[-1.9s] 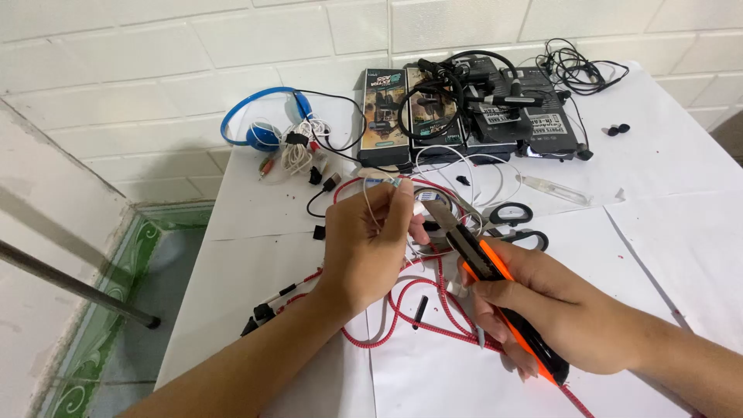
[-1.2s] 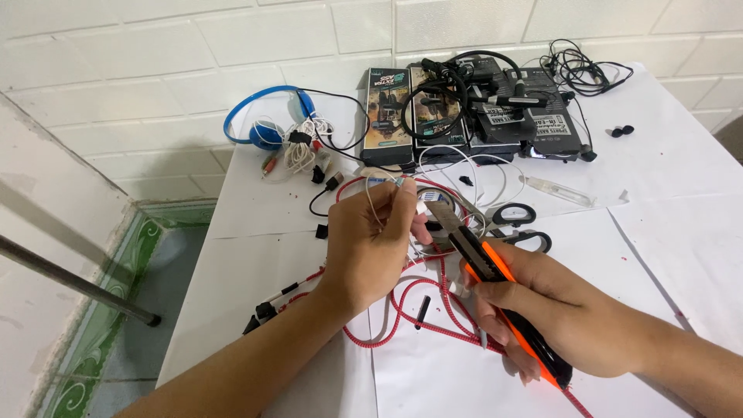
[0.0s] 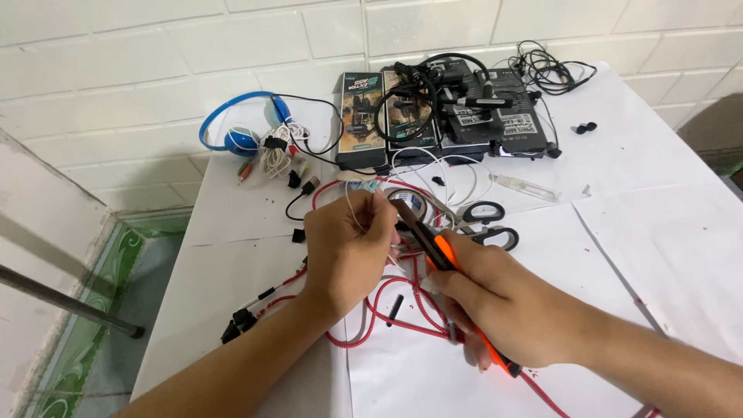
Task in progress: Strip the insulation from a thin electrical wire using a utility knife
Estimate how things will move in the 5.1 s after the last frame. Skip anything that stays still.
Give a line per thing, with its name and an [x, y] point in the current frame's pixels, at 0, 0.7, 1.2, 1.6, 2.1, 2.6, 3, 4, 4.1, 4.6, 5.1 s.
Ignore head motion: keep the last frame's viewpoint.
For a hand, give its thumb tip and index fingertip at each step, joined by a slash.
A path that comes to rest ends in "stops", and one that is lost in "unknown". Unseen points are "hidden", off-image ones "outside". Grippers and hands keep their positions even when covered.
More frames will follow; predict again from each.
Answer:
orange and black utility knife: [455, 284] [458, 275] [466, 262] [473, 241] [474, 235] [491, 219] [483, 232] [469, 287] [468, 287] [470, 286] [502, 247]
white earphones with thin wire: [388, 216] [397, 203] [406, 202] [426, 230] [429, 237] [446, 224] [435, 230] [408, 209] [406, 208] [408, 208] [418, 216]
left hand: [381, 194]/[391, 235] [381, 178]/[399, 224] [397, 188]/[407, 213] [428, 218]/[414, 243] [424, 223]/[408, 233] [452, 247]/[440, 217] [440, 242]/[433, 242] [416, 219]/[412, 205] [415, 218]/[409, 208] [415, 217]/[409, 204] [420, 222]/[419, 220]
right hand: [438, 276]/[448, 295] [433, 262]/[424, 274] [431, 253]/[449, 269] [429, 237]/[442, 278] [436, 223]/[433, 261] [453, 204]/[469, 257] [443, 213]/[464, 264] [447, 312]/[434, 287] [448, 313]/[435, 288] [446, 301]/[446, 297] [465, 244]/[466, 231]

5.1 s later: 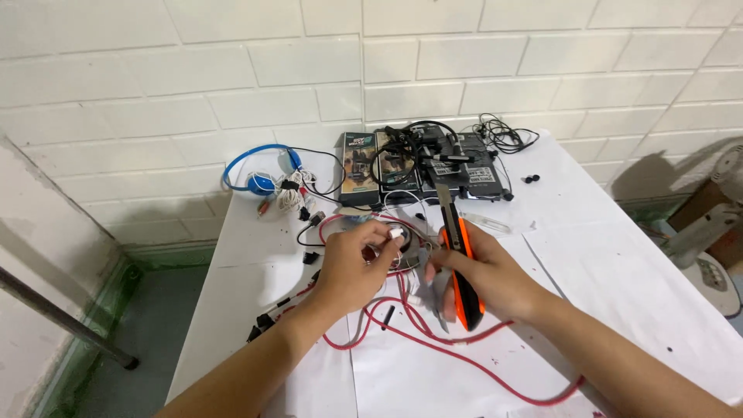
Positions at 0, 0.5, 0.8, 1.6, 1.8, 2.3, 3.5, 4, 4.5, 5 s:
orange and black utility knife: [459, 255] [460, 261] [458, 271] [453, 282] [452, 283] [451, 287] [449, 287] [447, 289] [443, 285] [436, 274]
white earphones with thin wire: [396, 235] [387, 222] [379, 217] [385, 224] [384, 223] [384, 227] [388, 230] [385, 229] [389, 231] [396, 236]
left hand: [398, 239]/[397, 238] [390, 230]/[389, 234] [381, 228]/[385, 227] [390, 232]/[393, 241] [390, 232]/[390, 241] [391, 239]/[393, 228] [387, 229]/[395, 228] [383, 227]/[391, 232] [390, 234]/[392, 234] [395, 239]/[399, 240]
right hand: [431, 253]/[432, 245] [441, 232]/[445, 269] [439, 233]/[436, 267] [440, 243]/[440, 291] [439, 247]/[442, 293] [438, 250]/[445, 300] [434, 249]/[444, 304] [431, 251]/[445, 307] [426, 247]/[439, 296] [421, 249]/[430, 282]

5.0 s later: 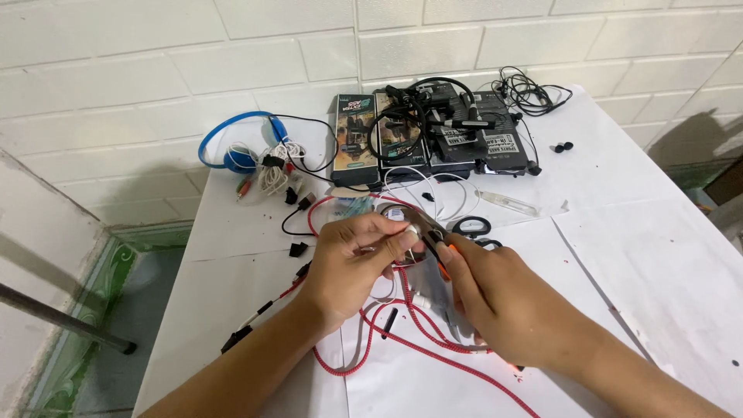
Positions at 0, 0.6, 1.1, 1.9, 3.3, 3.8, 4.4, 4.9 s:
orange and black utility knife: [462, 282] [462, 290] [458, 292] [456, 295] [460, 299] stops
white earphones with thin wire: [412, 231] [403, 223] [396, 218] [397, 218] [405, 226] stops
left hand: [411, 235]/[415, 236] [401, 230]/[406, 223] [389, 220]/[403, 222] [390, 224]/[399, 219] [401, 228]/[406, 234] [400, 226]/[403, 225] [391, 219]/[399, 223] [398, 222]/[394, 239]
right hand: [443, 251]/[454, 290] [442, 253]/[455, 295] [446, 254]/[460, 302] [442, 259]/[450, 302] [434, 256]/[448, 301] [436, 322]/[432, 308] [428, 278]/[444, 309] [428, 276]/[440, 304]

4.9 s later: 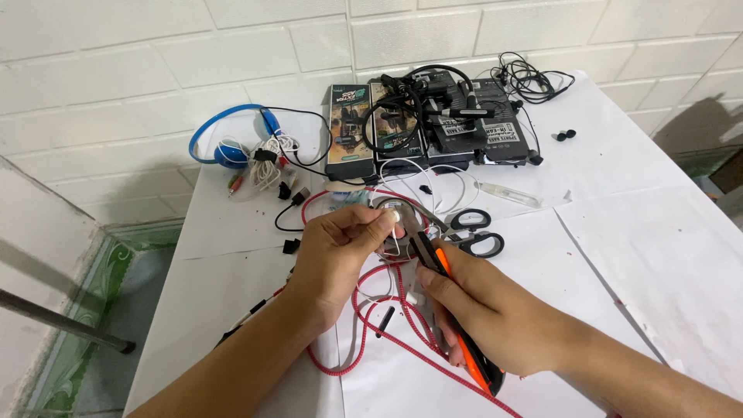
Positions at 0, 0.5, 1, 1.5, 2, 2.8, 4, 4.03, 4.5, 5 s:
left hand: [391, 216]/[388, 233] [400, 226]/[404, 229] [384, 211]/[385, 221] [380, 212]/[390, 211] [383, 213]/[389, 202] [386, 216]/[391, 211] [387, 216]/[391, 221] [386, 215]/[391, 221] [387, 215]/[392, 218] [390, 211]/[395, 216]
right hand: [423, 272]/[435, 300] [420, 263]/[425, 286] [424, 267]/[437, 294] [425, 273]/[439, 301] [425, 275]/[441, 305] [424, 276]/[437, 302] [426, 268]/[445, 307] [427, 268]/[444, 303] [426, 268]/[449, 303] [426, 269]/[443, 300]

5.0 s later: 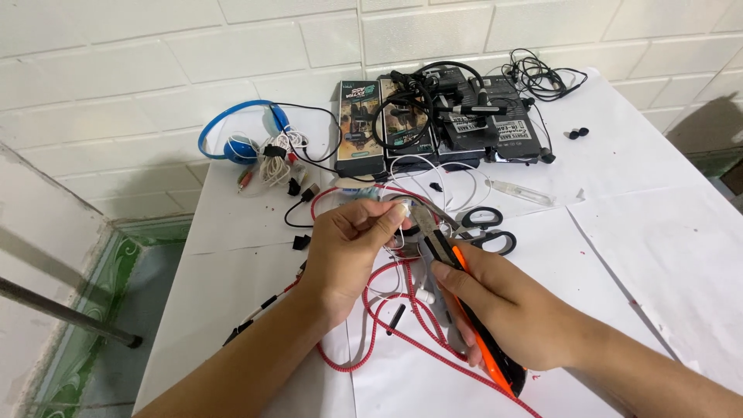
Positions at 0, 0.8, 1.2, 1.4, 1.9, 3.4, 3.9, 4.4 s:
orange and black utility knife: [467, 300] [461, 285] [460, 282] [462, 280] [473, 272] [490, 242] stops
white earphones with thin wire: [404, 211] [415, 221] [416, 222] [417, 219] [401, 205] [435, 240] [438, 242] [437, 249]
left hand: [401, 208]/[406, 213] [414, 222]/[414, 222] [414, 220]/[415, 221] [414, 219]/[417, 215] [389, 205]/[404, 208] [430, 243]/[439, 228] [430, 252]/[440, 234] [429, 256]/[439, 236]
right hand: [438, 266]/[455, 298] [430, 250]/[454, 301] [426, 246]/[453, 301] [429, 249]/[450, 292] [446, 246]/[443, 251] [445, 240]/[447, 254] [451, 256]/[452, 249] [452, 258]/[454, 252]

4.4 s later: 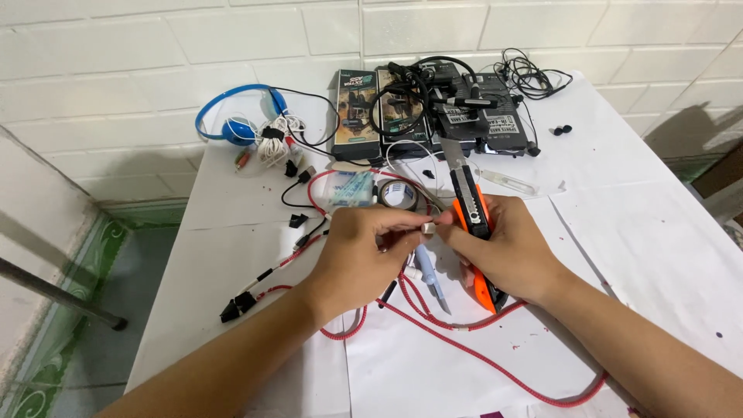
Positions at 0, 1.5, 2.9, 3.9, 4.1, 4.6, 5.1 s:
orange and black utility knife: [474, 224] [478, 212] [487, 224] [491, 224] [503, 194] [483, 249] [487, 295]
white earphones with thin wire: [427, 229] [386, 195] [393, 193] [394, 195] [416, 210] stops
left hand: [420, 235]/[430, 216] [400, 204]/[383, 194] [396, 205]/[390, 195] [395, 206]/[387, 197] [422, 226]/[412, 203] [420, 226]/[415, 204] [421, 226]/[421, 205]
right hand: [442, 238]/[443, 233] [472, 237]/[463, 201] [473, 239]/[476, 249] [482, 239]/[483, 250] [502, 193]/[479, 206] [465, 226]/[441, 241] [452, 251]/[446, 283]

